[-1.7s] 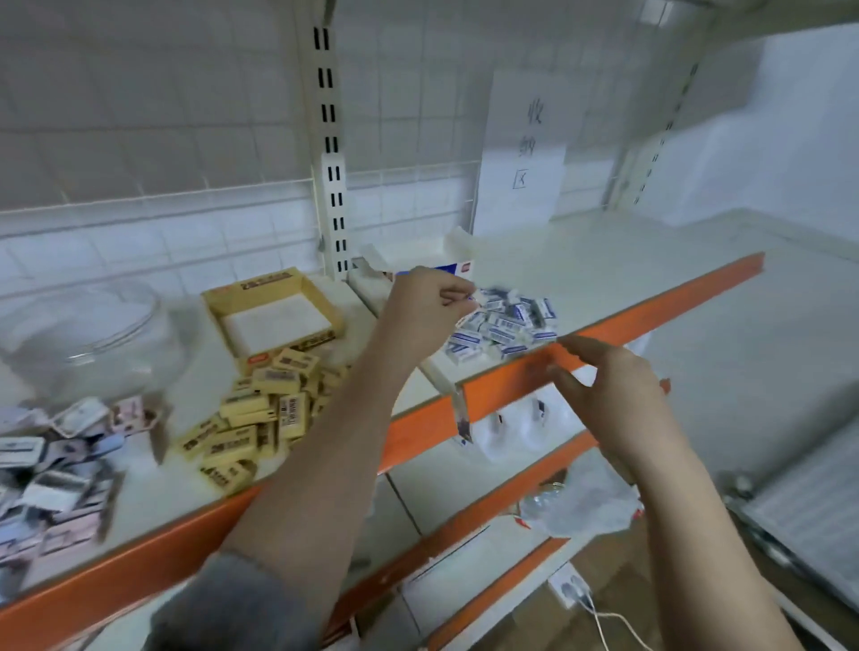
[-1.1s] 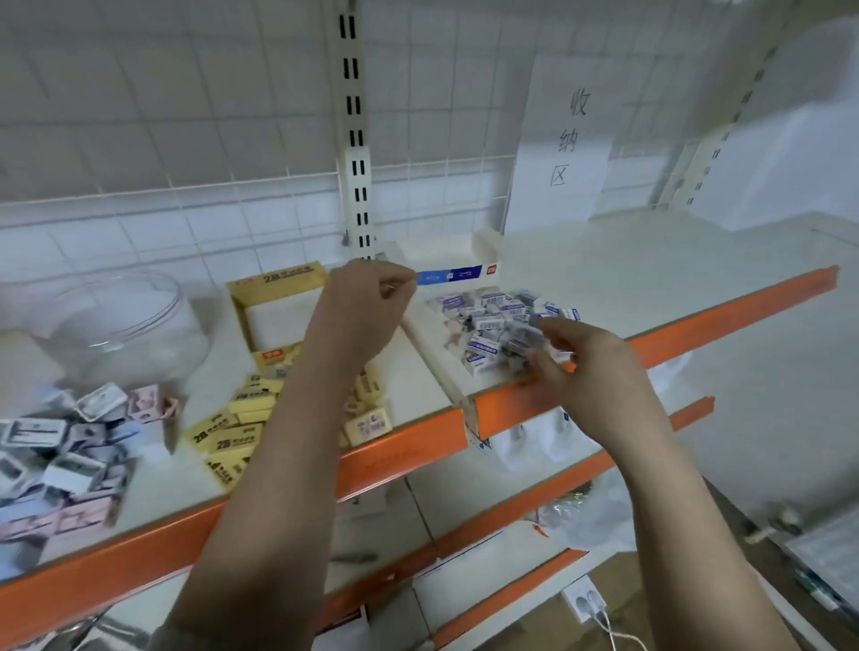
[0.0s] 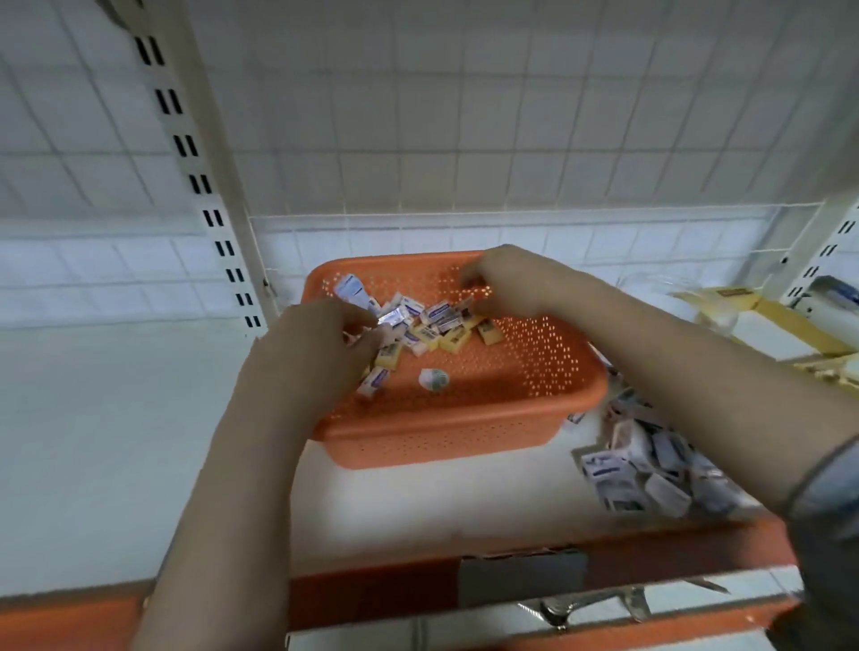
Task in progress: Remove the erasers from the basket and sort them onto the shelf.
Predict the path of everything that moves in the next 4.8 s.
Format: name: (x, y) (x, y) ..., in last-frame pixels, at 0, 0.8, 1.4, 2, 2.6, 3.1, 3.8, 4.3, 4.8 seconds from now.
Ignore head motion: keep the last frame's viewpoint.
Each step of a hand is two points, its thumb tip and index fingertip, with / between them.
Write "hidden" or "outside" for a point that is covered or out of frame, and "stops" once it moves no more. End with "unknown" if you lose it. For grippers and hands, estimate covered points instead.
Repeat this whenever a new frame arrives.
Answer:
white eraser with blue stripe: hidden (478, 274) (632, 340) (683, 337) outside outside outside outside hidden
yellow eraser: hidden (452, 340) (464, 338) (503, 298) (758, 387) outside hidden hidden hidden
left hand: (382, 323)/(380, 309) (395, 316)/(398, 315) (470, 351)/(455, 340) (516, 311)/(508, 287) (791, 404)/(782, 403) outside outside outside (796, 335)/(762, 306)
right hand: (467, 308)/(463, 291) (491, 275)/(487, 272) (658, 336)/(651, 326) (714, 344)/(700, 326) outside outside outside outside outside

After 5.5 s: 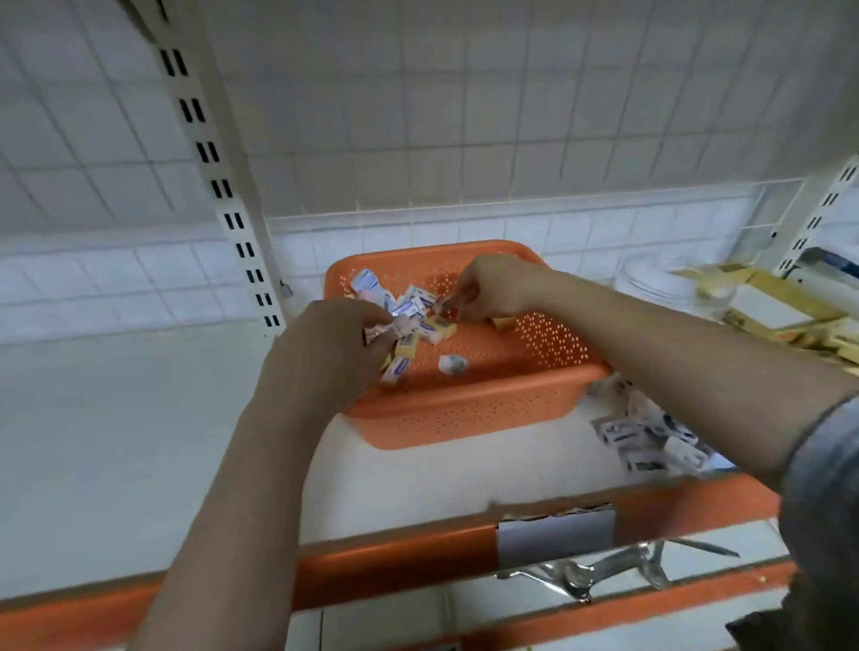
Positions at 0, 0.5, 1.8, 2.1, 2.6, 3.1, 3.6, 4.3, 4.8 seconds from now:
yellow eraser: hidden (437, 318) (619, 286) (729, 337) outside outside hidden hidden hidden
white eraser with blue stripe: hidden hidden (452, 274) (564, 307) outside outside outside outside hidden
left hand: (393, 321)/(393, 304) (367, 315)/(378, 300) (470, 294)/(459, 265) (577, 321)/(575, 291) outside outside outside outside outside/(839, 305)
right hand: (456, 315)/(457, 302) (441, 329)/(458, 318) (620, 311)/(629, 290) (729, 366)/(738, 344) outside outside outside outside outside

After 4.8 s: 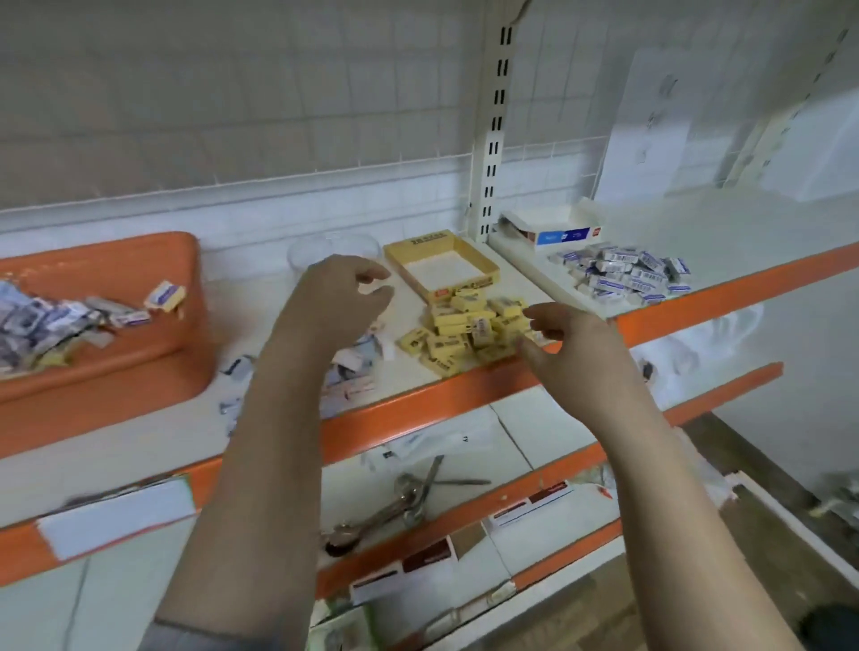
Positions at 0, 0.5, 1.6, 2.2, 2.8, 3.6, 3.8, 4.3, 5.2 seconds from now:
white eraser with blue stripe: (160, 294) (160, 294) (120, 239) (131, 282) (271, 332) (665, 249) (661, 251) hidden hidden
white eraser with blue stripe: (130, 318) (130, 318) (130, 318) (134, 298) (122, 289) (558, 284) (575, 273) (578, 229) hidden
left hand: (391, 280)/(392, 267) outside (32, 303)/(58, 290) (124, 298)/(140, 288) (116, 289)/(128, 262) (553, 286)/(558, 268) (570, 274)/(574, 258) (582, 229)/(573, 224) (303, 273)/(312, 266)
right hand: (513, 331)/(520, 303) (125, 320)/(145, 279) (104, 238)/(129, 237) (137, 273)/(122, 271) (274, 323)/(269, 320) (674, 237)/(666, 243) (667, 244)/(672, 256) (680, 258)/(667, 263) (463, 296)/(452, 273)

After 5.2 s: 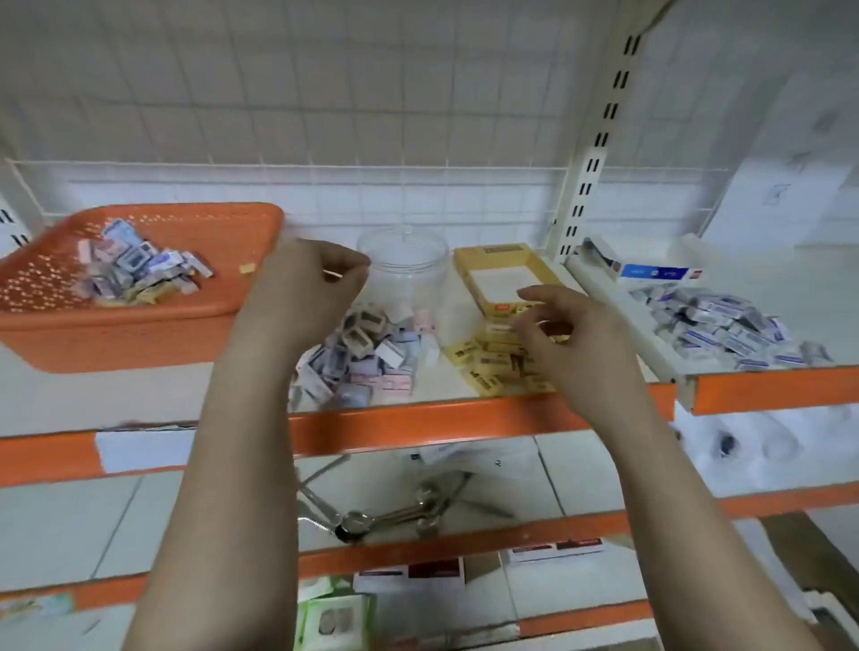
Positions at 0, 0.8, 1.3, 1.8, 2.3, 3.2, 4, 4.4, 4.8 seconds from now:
yellow eraser: (247, 268) (241, 270) (229, 230) (231, 258) (214, 247) (640, 354) outside outside (708, 328)
white eraser with blue stripe: (197, 264) (197, 264) (197, 264) (204, 263) (184, 208) (447, 305) (735, 307) (716, 309) hidden
left hand: (361, 261)/(373, 256) (36, 264)/(64, 260) (88, 250)/(113, 254) (182, 258)/(207, 250) (172, 210)/(182, 197) (433, 317)/(440, 301) (743, 315)/(741, 296) (736, 308)/(731, 294) (595, 300)/(593, 295)
right hand: (519, 316)/(513, 289) (225, 271)/(237, 263) (215, 224)/(235, 235) (216, 260)/(202, 244) (198, 247)/(186, 232) (642, 346)/(620, 337) outside outside (721, 321)/(710, 312)

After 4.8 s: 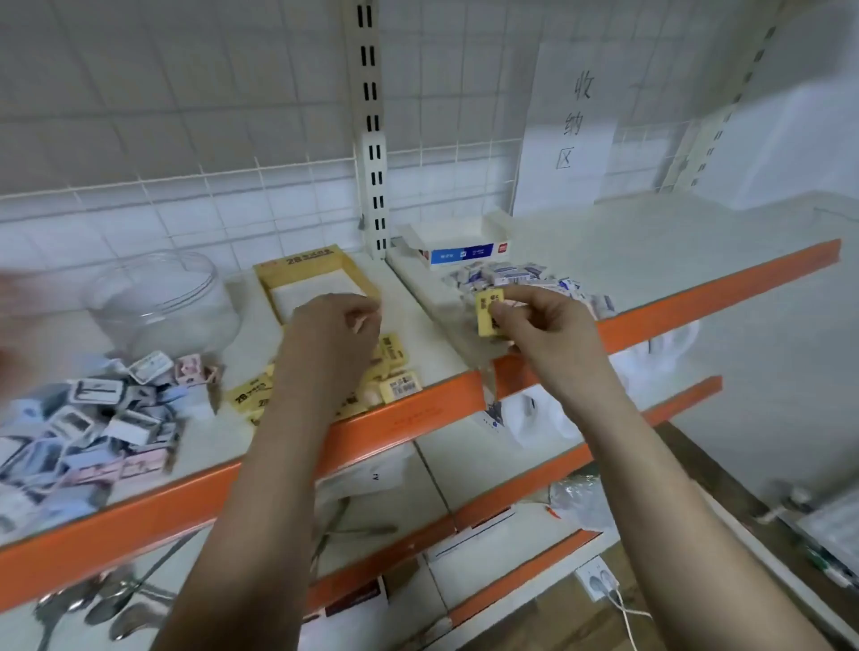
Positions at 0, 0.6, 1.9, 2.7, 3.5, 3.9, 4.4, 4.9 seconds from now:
yellow eraser: (490, 311) (326, 366) hidden hidden hidden hidden hidden hidden
yellow eraser: hidden hidden outside outside outside outside (334, 350) hidden
white eraser with blue stripe: hidden hidden hidden outside outside outside (167, 393) (246, 314)
left hand: (374, 307)/(377, 298) (62, 404)/(85, 384) outside outside outside outside (177, 363)/(171, 358) (251, 290)/(242, 286)
right hand: (492, 304)/(481, 296) (332, 378)/(310, 367) outside outside outside outside/(25, 477) (341, 334)/(334, 326) (369, 329)/(363, 323)

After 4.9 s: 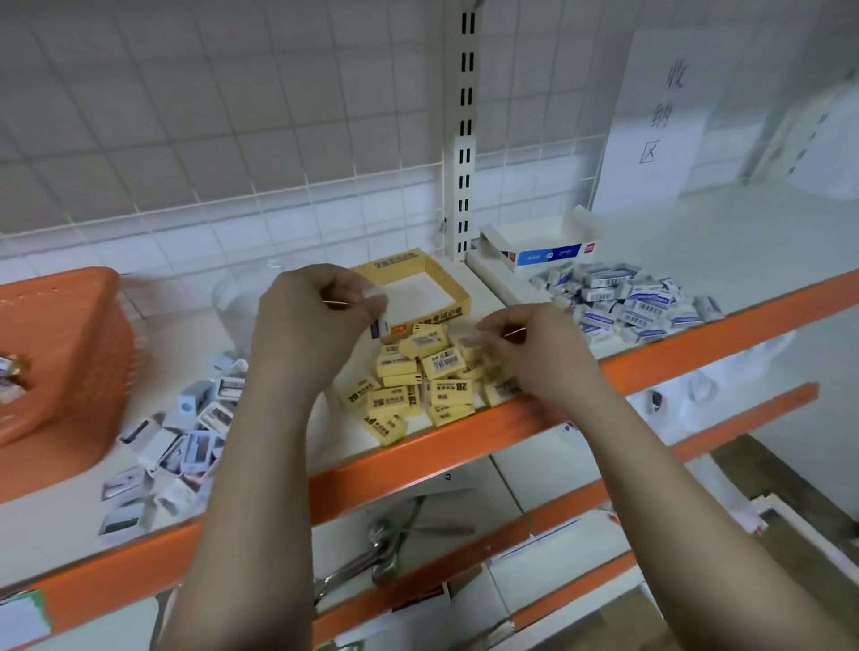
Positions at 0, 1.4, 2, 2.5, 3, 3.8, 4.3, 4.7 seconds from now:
white eraser with blue stripe: (376, 315) (511, 259) hidden hidden hidden hidden hidden hidden
white eraser with blue stripe: outside outside outside outside outside outside outside (231, 366)
small pink pencil sharpener: hidden hidden hidden hidden hidden hidden outside (93, 381)
left hand: (382, 293)/(372, 290) (507, 259)/(513, 277) outside outside outside outside outside (85, 395)/(102, 350)
right hand: (479, 330)/(472, 324) (597, 350)/(591, 330) (154, 384)/(184, 336) outside (5, 396)/(4, 386) outside outside (232, 388)/(248, 372)

